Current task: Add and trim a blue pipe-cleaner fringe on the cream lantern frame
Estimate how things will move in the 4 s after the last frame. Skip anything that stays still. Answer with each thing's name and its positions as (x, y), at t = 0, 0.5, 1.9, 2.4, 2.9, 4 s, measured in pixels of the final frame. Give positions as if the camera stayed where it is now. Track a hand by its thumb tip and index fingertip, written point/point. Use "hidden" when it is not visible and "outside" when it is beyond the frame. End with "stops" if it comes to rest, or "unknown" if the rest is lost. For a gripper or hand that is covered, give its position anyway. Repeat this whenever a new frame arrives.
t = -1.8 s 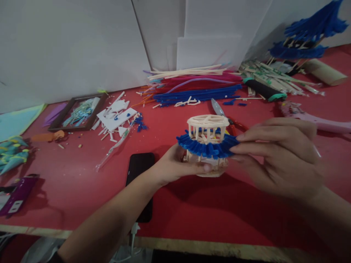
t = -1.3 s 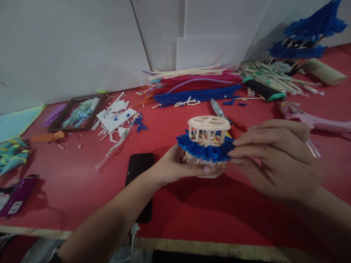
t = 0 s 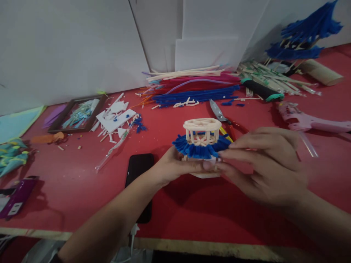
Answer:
right hand: (217, 156)/(221, 155) (227, 153)/(223, 159) (227, 149)/(227, 154) (230, 150)/(227, 155) (230, 149)/(231, 155) (231, 150)/(229, 152)

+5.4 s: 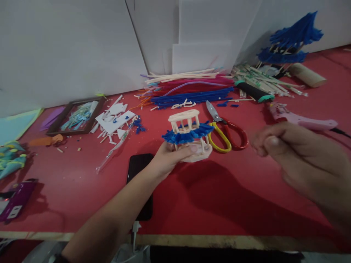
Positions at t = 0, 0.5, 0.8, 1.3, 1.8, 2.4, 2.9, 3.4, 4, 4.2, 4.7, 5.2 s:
cream lantern frame with blue pipe-cleaner fringe: (188, 136) (169, 126) (162, 129) (184, 134) (200, 144) (196, 143) (198, 145) (198, 145) (200, 149) stops
left hand: (202, 147)/(202, 142) (176, 134)/(178, 129) (166, 140)/(180, 119) (205, 161)/(199, 127) (211, 169)/(212, 140) (207, 163)/(209, 145) (206, 168)/(208, 146) (209, 169)/(211, 143) (209, 169)/(209, 150) (206, 168)/(209, 152) (208, 171)/(211, 150) (208, 172)/(208, 156)
right hand: (255, 137)/(254, 150) (190, 134)/(194, 137) unknown

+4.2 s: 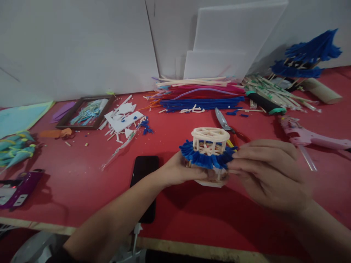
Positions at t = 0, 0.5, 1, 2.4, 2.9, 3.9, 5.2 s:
cream lantern frame with blue pipe-cleaner fringe: (209, 156) (211, 157) (211, 157) (211, 151) (206, 147) stops
left hand: (216, 176)/(218, 160) (217, 179)/(219, 158) (218, 181)/(217, 164) (227, 177)/(223, 156) (222, 162)/(217, 153) (227, 174)/(222, 147) (216, 179)/(215, 150)
right hand: (234, 162)/(226, 169) (231, 163)/(226, 171) (227, 167)/(225, 172) (227, 160)/(228, 165) (229, 151)/(230, 147) (230, 160)/(229, 165) (234, 159)/(232, 164)

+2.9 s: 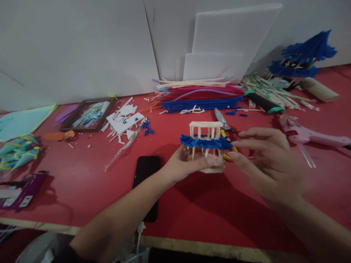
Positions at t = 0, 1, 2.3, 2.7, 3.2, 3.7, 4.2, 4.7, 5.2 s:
left hand: (222, 160)/(217, 151) (227, 172)/(222, 146) (217, 176)/(216, 149) (216, 174)/(215, 150) (220, 173)/(216, 153) (219, 175)/(215, 152) (222, 173)/(220, 157) (223, 174)/(219, 157) (223, 175)/(219, 160)
right hand: (229, 150)/(229, 145) (230, 158)/(228, 163) (234, 157)/(232, 162) (236, 156)/(235, 162) (234, 153)/(236, 160) (238, 152)/(235, 160) (231, 152)/(235, 155) (240, 152)/(236, 158) (240, 152)/(239, 157)

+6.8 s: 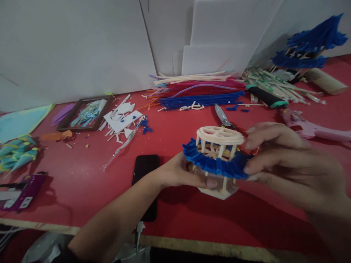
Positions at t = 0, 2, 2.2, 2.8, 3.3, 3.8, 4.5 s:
cream lantern frame with blue pipe-cleaner fringe: (218, 160) hidden (213, 154) (208, 143) (211, 145) (213, 151) (216, 152)
right hand: (247, 169)/(245, 174) (245, 108)/(248, 133) (202, 101)/(200, 109) (231, 151)/(232, 126) (230, 159)/(231, 162) (221, 174)/(220, 170) (222, 171)/(221, 175)

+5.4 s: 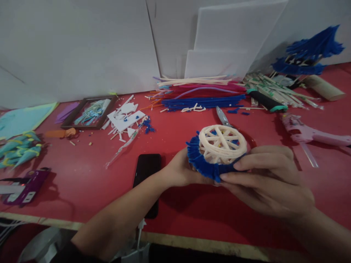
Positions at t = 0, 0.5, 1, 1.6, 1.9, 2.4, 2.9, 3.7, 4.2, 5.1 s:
cream lantern frame with blue pipe-cleaner fringe: (218, 153) (216, 151) (216, 151) (216, 150) (215, 150) (214, 148) (213, 147) (214, 148) (215, 149) (212, 147)
left hand: (226, 188)/(224, 149) (224, 183)/(223, 149) (225, 186)/(221, 149) (226, 185)/(222, 147) (225, 184)/(222, 146) (225, 181)/(221, 147) (223, 180)/(220, 147) (225, 182)/(222, 150) (225, 185)/(219, 148) (231, 180)/(224, 146)
right hand: (226, 172)/(222, 179) (223, 169)/(223, 176) (229, 166)/(227, 175) (230, 167)/(231, 175) (231, 165)/(230, 174) (235, 161)/(233, 171) (235, 160)/(230, 169) (230, 165)/(230, 175) (233, 165)/(228, 174) (225, 165)/(224, 171)

